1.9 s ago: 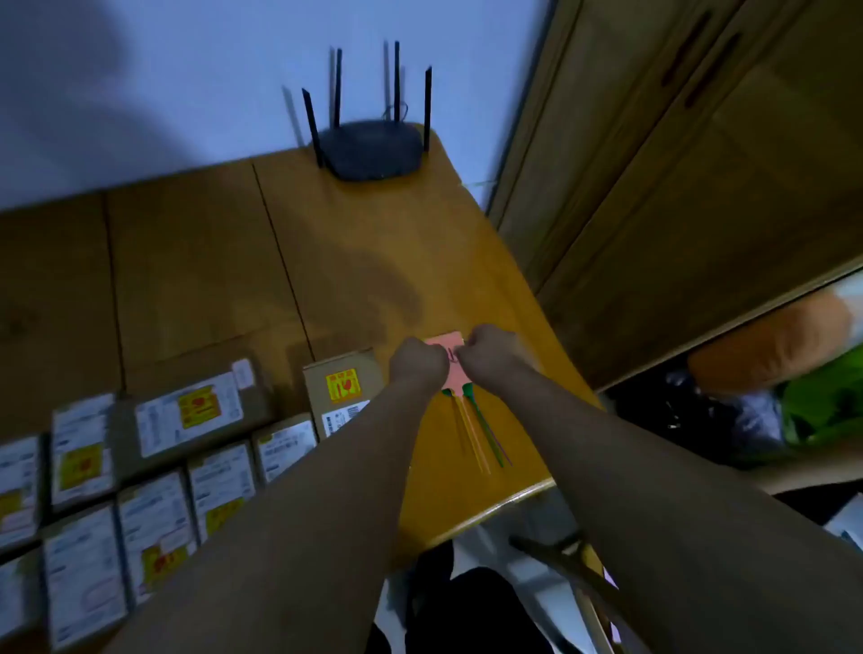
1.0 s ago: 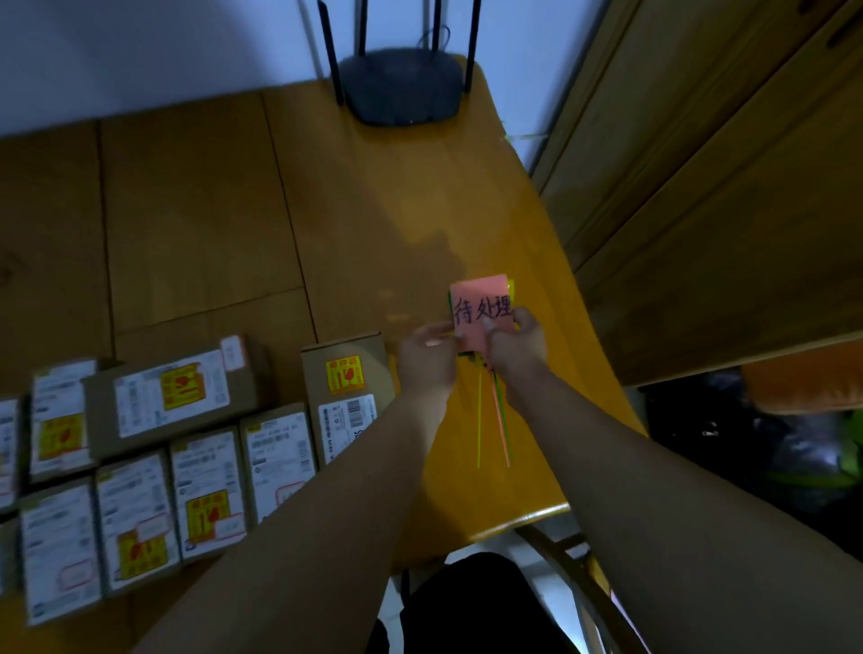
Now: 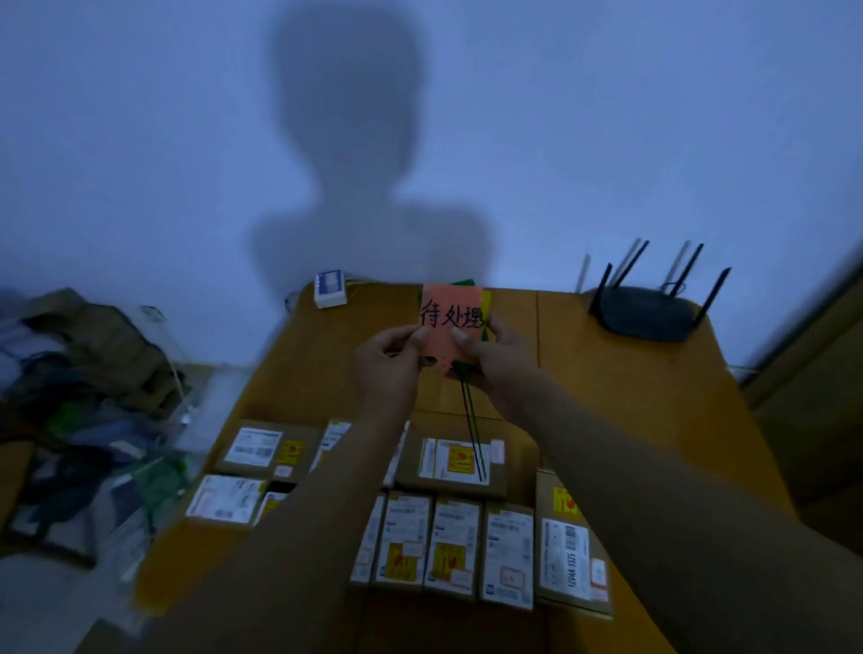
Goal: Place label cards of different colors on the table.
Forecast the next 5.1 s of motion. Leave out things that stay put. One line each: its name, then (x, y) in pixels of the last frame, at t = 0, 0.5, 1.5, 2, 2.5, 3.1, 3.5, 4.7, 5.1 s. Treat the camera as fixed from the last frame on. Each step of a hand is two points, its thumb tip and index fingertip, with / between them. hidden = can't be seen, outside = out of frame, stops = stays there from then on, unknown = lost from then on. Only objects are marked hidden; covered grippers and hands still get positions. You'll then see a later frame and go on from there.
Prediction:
pink label card: (452, 321) (317, 325) (309, 353) (303, 345) stops
yellow label card: (485, 307) (346, 319) (329, 360) (346, 357) (390, 342) (419, 339) (421, 352) stops
green label card: (464, 285) (339, 298) (336, 346) (353, 341) (406, 337) (453, 352) (463, 360) (521, 352) (525, 352)
purple label card: hidden hidden hidden hidden hidden hidden hidden (536, 353) (566, 368)
left hand: (423, 330)/(423, 330) (284, 336)/(281, 332) (284, 351)/(281, 355) (293, 358)/(295, 342) (369, 351)/(366, 348) (399, 351)/(400, 348) (402, 358)/(403, 357) (502, 367)/(502, 359) (511, 366)/(508, 360)
right hand: (453, 332)/(456, 319) (313, 333)/(325, 325) (321, 363)/(325, 355) (336, 359)/(344, 353) (386, 342)/(393, 341) (448, 355)/(452, 351) (458, 361)/(463, 358) (519, 357)/(526, 360) (569, 374)/(571, 372)

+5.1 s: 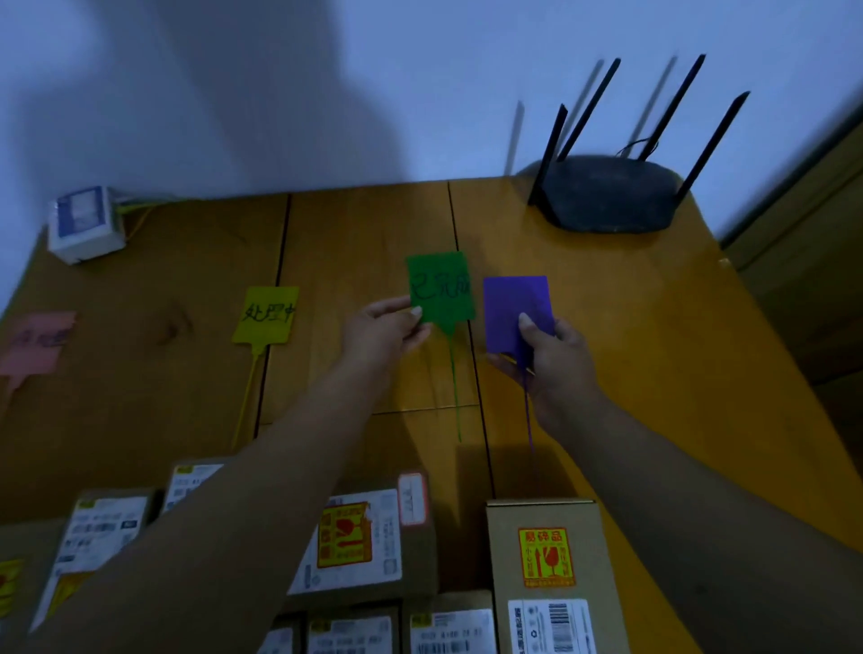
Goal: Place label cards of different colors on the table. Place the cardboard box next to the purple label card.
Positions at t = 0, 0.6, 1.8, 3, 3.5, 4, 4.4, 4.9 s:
green label card: (441, 287) (457, 312) stops
purple label card: (518, 314) (561, 316) (626, 308) stops
flat cardboard box with 12V4A label: (553, 593) (553, 593) (553, 593) (551, 602) (665, 526) (660, 306) (527, 280) (694, 381)
left hand: (420, 318)/(414, 307) (458, 334)/(444, 302) (616, 310)/(598, 305) (539, 556)/(531, 566) (650, 506)/(631, 437) (449, 333)/(412, 318) unknown
right hand: (521, 317)/(524, 314) (581, 320)/(575, 314) (650, 321)/(662, 309) (587, 600)/(594, 573) (724, 467)/(751, 447) outside (792, 438)/outside outside

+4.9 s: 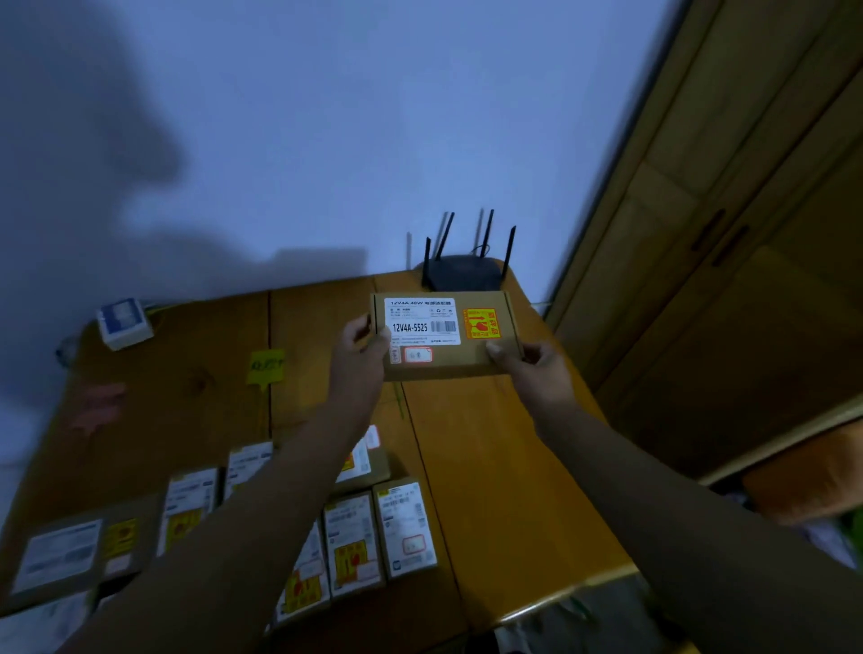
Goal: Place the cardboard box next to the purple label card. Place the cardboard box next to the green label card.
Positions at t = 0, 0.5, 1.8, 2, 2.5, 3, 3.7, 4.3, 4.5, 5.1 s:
flat cardboard box with 12V4A label: (446, 333) (559, 368) (540, 362) stops
tall cardboard box with fragile sticker: (351, 461) (351, 461) (351, 461) (351, 461) (327, 461) (314, 408) (251, 311) (271, 338) (303, 368) (435, 383)
left hand: (385, 331)/(372, 315) (525, 380)/(518, 363) (431, 356)/(433, 357) (318, 378)/(359, 391) (295, 458)/(282, 452) (278, 410)/(259, 388) (214, 261)/(206, 249) (236, 339)/(242, 329) (271, 363)/(273, 364) (414, 387)/(412, 385)
right hand: (490, 342)/(514, 344) (594, 375)/(609, 365) (444, 365)/(445, 370) (379, 384)/(384, 404) (352, 440)/(383, 416) (356, 386)/(379, 377) (302, 350)/(314, 327) (317, 362)/(320, 355) (342, 379)/(336, 389) (455, 389)/(453, 396)

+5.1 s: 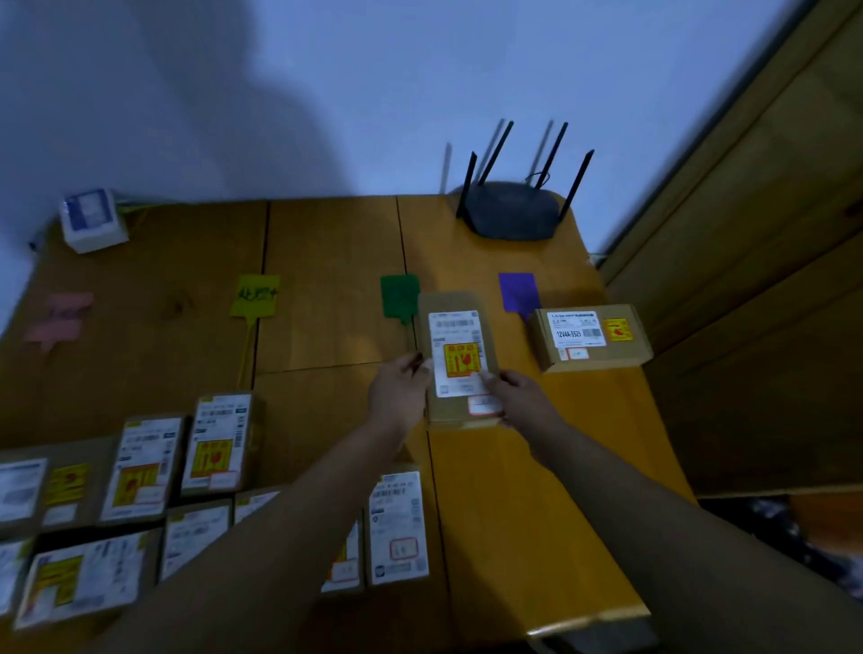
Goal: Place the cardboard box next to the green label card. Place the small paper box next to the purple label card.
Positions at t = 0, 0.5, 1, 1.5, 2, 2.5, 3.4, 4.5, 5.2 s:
small box with white label: (396, 526) (396, 526) (396, 526) (396, 526) (411, 518) (427, 501) (348, 353) (598, 415) (584, 405)
small box with fragile sticker: (343, 556) (343, 556) (343, 556) (343, 556) (343, 532) (359, 507) (216, 376) (535, 411) (533, 416)
left hand: (429, 361)/(427, 353) (435, 356)/(421, 348) (411, 350)/(405, 338) (316, 514)/(320, 494) (343, 530)/(343, 511) (346, 524)/(331, 499) (173, 399)/(171, 359) (520, 420)/(509, 398) (524, 424)/(508, 402)
right hand: (481, 370)/(478, 376) (477, 365)/(478, 367) (419, 352)/(423, 360) (352, 509)/(386, 483) (426, 525)/(426, 506) (422, 515)/(446, 489) (334, 390)/(372, 344) (618, 430)/(623, 409) (606, 407)/(612, 397)

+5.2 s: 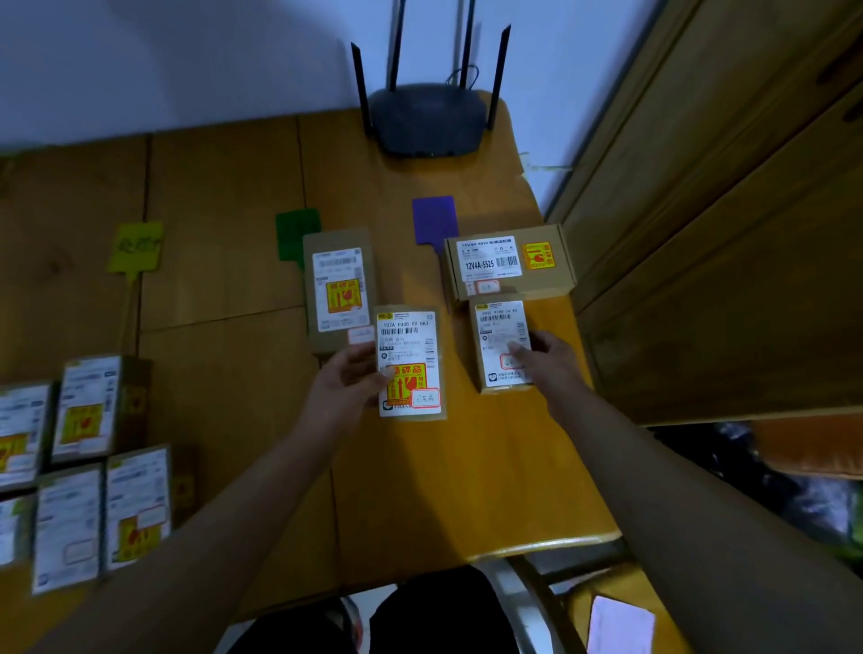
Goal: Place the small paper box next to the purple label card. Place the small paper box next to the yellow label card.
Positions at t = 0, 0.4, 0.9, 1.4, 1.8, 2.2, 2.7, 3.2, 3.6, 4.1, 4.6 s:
small box with fragile sticker: (407, 363) (379, 356) (311, 370) (353, 418) (349, 411) (352, 394) stops
small box with fragile sticker: (20, 434) (20, 434) (20, 434) (20, 434) (20, 434) (20, 434) (18, 434) (36, 431) outside outside outside
small box with fragile sticker: (92, 407) (92, 407) (92, 407) (92, 407) (92, 407) (92, 407) (90, 405) (92, 410) (54, 374) outside (1, 388)
left hand: (389, 373)/(380, 348) (357, 369)/(345, 346) (272, 387)/(272, 360) (322, 427)/(326, 416) (315, 419)/(303, 402) (123, 414)/(124, 391) outside outside outside outside outside
right hand: (510, 345)/(525, 332) (399, 324)/(411, 307) (327, 349)/(348, 319) (360, 398)/(375, 384) (361, 388)/(378, 373) (167, 401)/(184, 396) (62, 423)/(112, 386) (63, 419)/(109, 411) (13, 391)/(78, 367) outside outside/(38, 342)

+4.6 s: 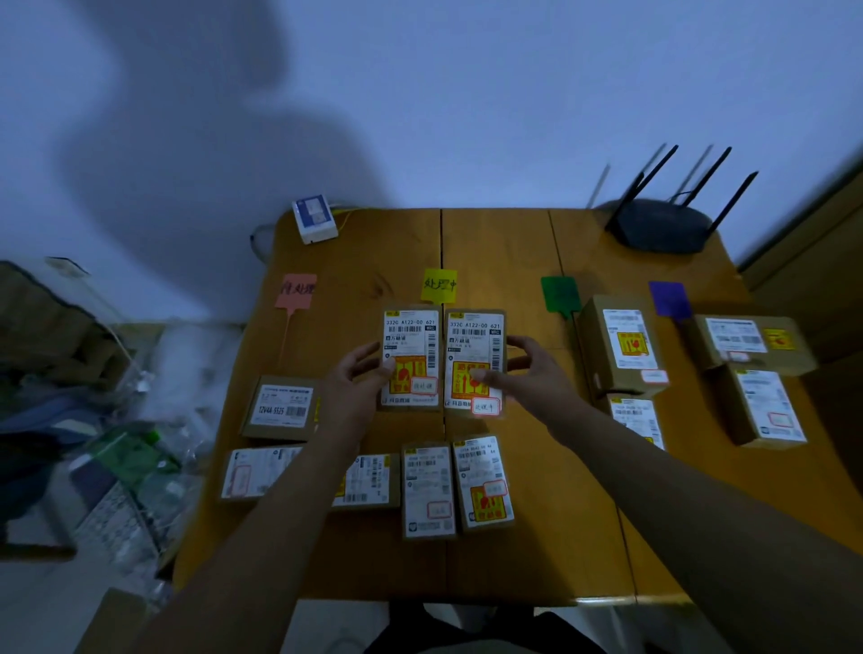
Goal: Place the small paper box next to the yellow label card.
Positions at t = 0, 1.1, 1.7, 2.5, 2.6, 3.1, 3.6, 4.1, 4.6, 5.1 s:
small box with fragile sticker: (410, 357) (425, 360) (340, 352) (308, 334) stops
small box with fragile sticker: (475, 361) (486, 352) (402, 350) (382, 349) (383, 346) (412, 318) (474, 326) (473, 330) stops
left hand: (392, 361)/(379, 343) (408, 378)/(390, 356) (317, 368)/(309, 350) (290, 337)/(289, 327) (286, 338)/(285, 328) (312, 314)/(306, 304) (455, 335)/(447, 328) (456, 335)/(454, 331) (453, 336)/(435, 322) (441, 402)/(441, 397)
right hand: (475, 372)/(501, 335) (504, 359)/(506, 335) (409, 354)/(422, 336) (385, 350)/(406, 338) (386, 347)/(408, 336) (419, 321)/(434, 312) (489, 329)/(494, 320) (485, 335)/(485, 328) (487, 333)/(499, 339) (451, 402)/(453, 405)

